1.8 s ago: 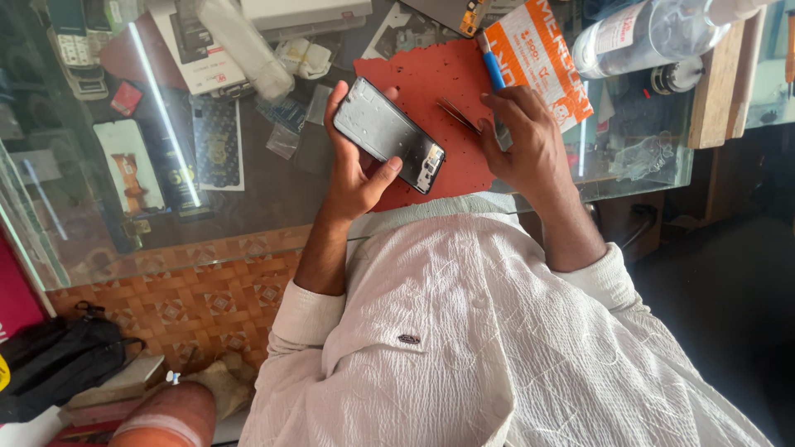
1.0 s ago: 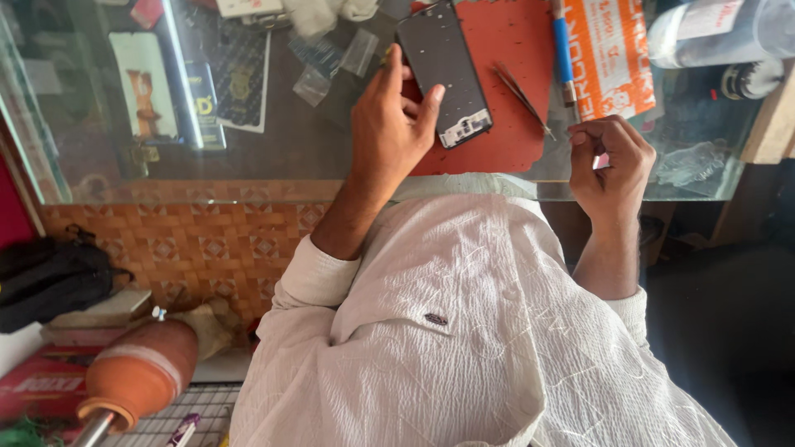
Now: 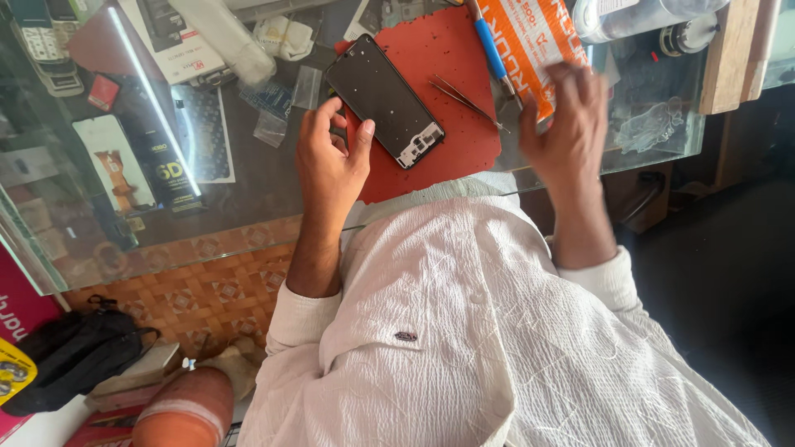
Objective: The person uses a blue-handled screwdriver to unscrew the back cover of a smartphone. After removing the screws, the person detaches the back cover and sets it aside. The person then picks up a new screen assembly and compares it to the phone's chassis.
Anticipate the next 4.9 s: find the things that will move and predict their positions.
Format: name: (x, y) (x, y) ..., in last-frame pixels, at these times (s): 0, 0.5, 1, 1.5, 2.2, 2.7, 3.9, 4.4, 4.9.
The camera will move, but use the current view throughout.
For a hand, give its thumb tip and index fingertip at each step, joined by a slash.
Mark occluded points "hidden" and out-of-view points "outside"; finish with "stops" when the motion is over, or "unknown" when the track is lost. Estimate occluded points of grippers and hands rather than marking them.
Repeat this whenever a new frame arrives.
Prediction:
orange and white Mercury sleeve: (532, 43) (585, 42) (359, 159) (269, 166) (234, 132) stops
green-backed replacement screen: hidden hidden hidden (417, 152) (450, 104) (404, 80) (315, 156) (418, 138) (432, 182)
blue-handled screwdriver tool: (493, 52) (493, 52) (493, 52) (493, 52) (493, 52) (476, 49) (524, 15) stops
black tweezers: (466, 103) (466, 103) (466, 103) (466, 103) (455, 104) (446, 104) (546, 57) stops
left hand: (372, 123)/(345, 99) (369, 125)/(347, 109) (321, 133)/(376, 100) (277, 249)/(167, 135) (282, 104)/(232, 78) (387, 135)/(380, 104) (348, 140)/(271, 111) (455, 203)/(383, 143) (399, 119)/(410, 88)
right hand: (534, 98)/(548, 71) (586, 65)/(607, 62) (429, 141)/(405, 118) (434, 142)/(413, 129) (480, 83)/(481, 59) (458, 97)/(459, 85) (391, 144)/(392, 69) (468, 60)/(436, 59) (427, 104)/(422, 109)

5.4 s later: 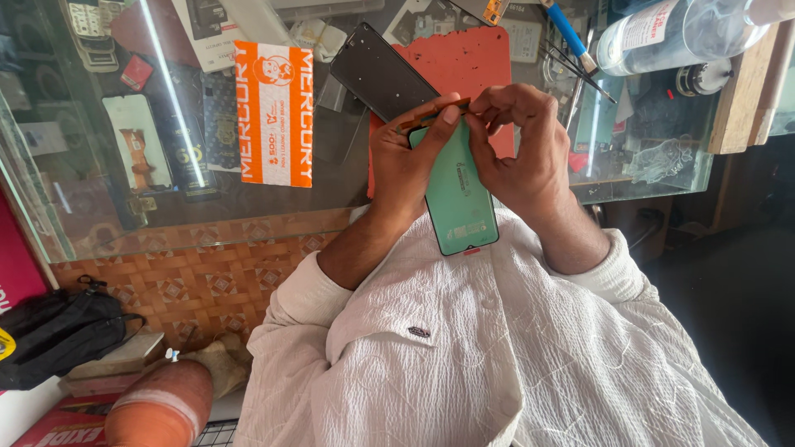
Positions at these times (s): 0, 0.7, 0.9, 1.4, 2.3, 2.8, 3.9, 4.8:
green-backed replacement screen: (456, 186) (458, 188) (458, 189) (455, 184) (467, 195) (467, 195) (480, 183) (487, 129)
left hand: (451, 115)/(457, 100) (457, 117)/(466, 109) (457, 116)/(465, 110) (406, 99)/(457, 105) (460, 131)/(477, 105) (463, 142)/(455, 102) (471, 149)/(478, 121) (475, 165)/(475, 107)
right hand: (471, 113)/(505, 91) (475, 113)/(510, 77) (475, 116)/(509, 77) (553, 75)/(574, 63) (476, 151)/(476, 143) (493, 176)/(484, 151) (507, 130)/(507, 113) (465, 158)/(487, 144)

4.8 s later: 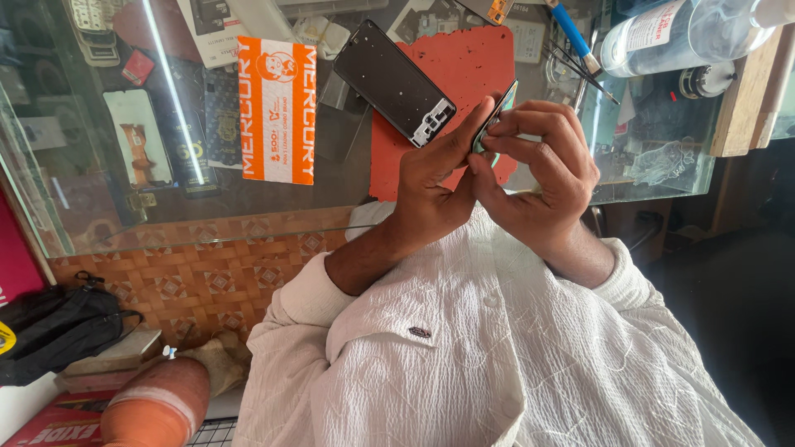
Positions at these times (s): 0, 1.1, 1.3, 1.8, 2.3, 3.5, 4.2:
black smartphone chassis: (395, 83) (395, 83) (395, 83) (395, 83) (395, 82) (419, 102) (413, 101)
green-backed replacement screen: (494, 124) (500, 124) (485, 164) (576, 56) (529, 74) (546, 62) (542, 79)
left hand: (481, 161)/(483, 101) (478, 154)/(482, 98) (478, 151)/(467, 86) (389, 89)/(313, 49) (391, 84)/(348, 46) (414, 120)/(381, 24) (410, 121)/(372, 29)
right hand: (471, 154)/(494, 139) (506, 148)/(513, 131) (514, 138)/(525, 100) (564, 113)/(579, 84) (510, 145)/(516, 98) (489, 139)/(567, 49) (487, 149)/(563, 61)

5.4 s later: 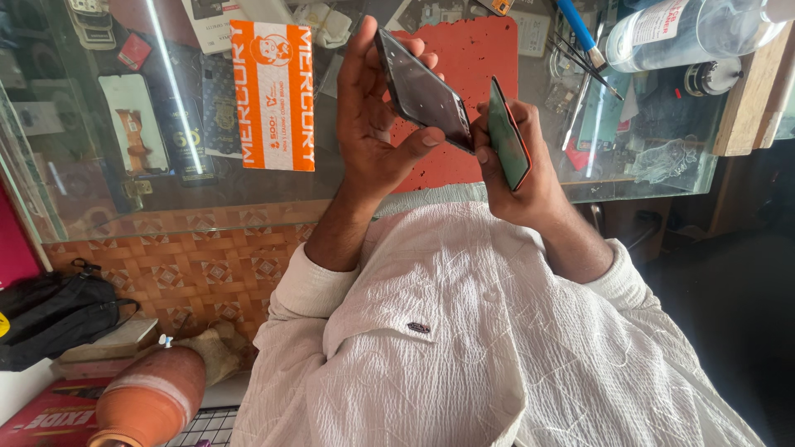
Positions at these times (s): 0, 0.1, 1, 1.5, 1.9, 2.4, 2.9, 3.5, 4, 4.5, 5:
black smartphone chassis: (425, 91) (421, 90) (388, 104) (402, 96) (399, 93) (397, 92) (433, 101) (437, 102) (436, 97) (442, 108) (451, 114)
green-backed replacement screen: (508, 134) (508, 137) (570, 90) (556, 76) (560, 74) (565, 65) (520, 81) (516, 88) (502, 91) (464, 107) (464, 114)
left hand: (444, 138)/(367, 34) (438, 133)/(359, 33) (332, 136)/(341, 15) (361, 116)/(365, 18) (362, 109)/(364, 18) (359, 112)/(363, 19) (414, 116)/(396, 22) (428, 123)/(397, 28) (434, 121)/(397, 26) (451, 145)/(417, 38) (461, 161)/(438, 53)
right hand: (481, 149)/(491, 113) (483, 151)/(491, 117) (591, 117)/(524, 72) (577, 165)/(529, 79) (585, 149)/(533, 74) (535, 161)/(537, 69) (492, 157)/(538, 85) (470, 159)/(540, 87) (461, 170)/(529, 89) (455, 200)/(482, 106) (452, 211)/(475, 114)

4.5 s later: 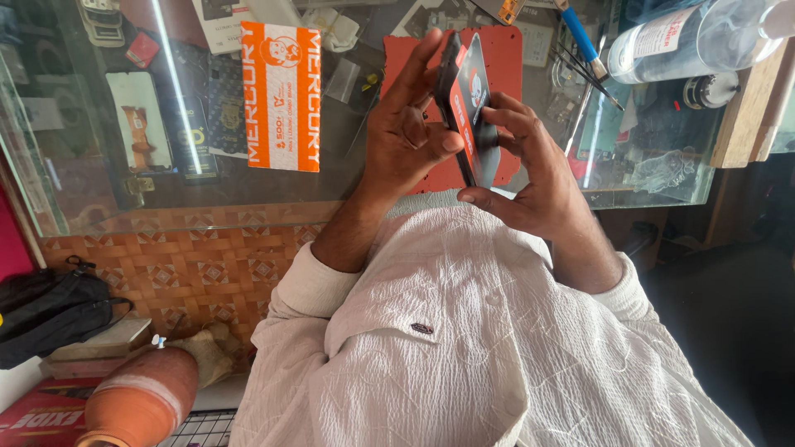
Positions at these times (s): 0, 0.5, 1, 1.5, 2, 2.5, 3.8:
black smartphone chassis: (452, 109) (461, 115) (455, 125) (451, 122) (445, 123) (446, 117) (485, 126)
green-backed replacement screen: (473, 109) (474, 115) (460, 121) (455, 117) (450, 117) (450, 110) (499, 93)
left hand: (460, 146)/(430, 41) (470, 161)/(451, 56) (410, 102)/(421, 24) (394, 85)/(419, 26) (403, 93)/(396, 25) (402, 106)/(364, 27) (429, 139)/(408, 108)
right hand: (461, 201)/(491, 110) (459, 211)/(485, 116) (508, 216)/(496, 124) (494, 178)/(509, 163) (493, 176)/(501, 164) (503, 163)/(507, 149) (589, 135)/(583, 118)

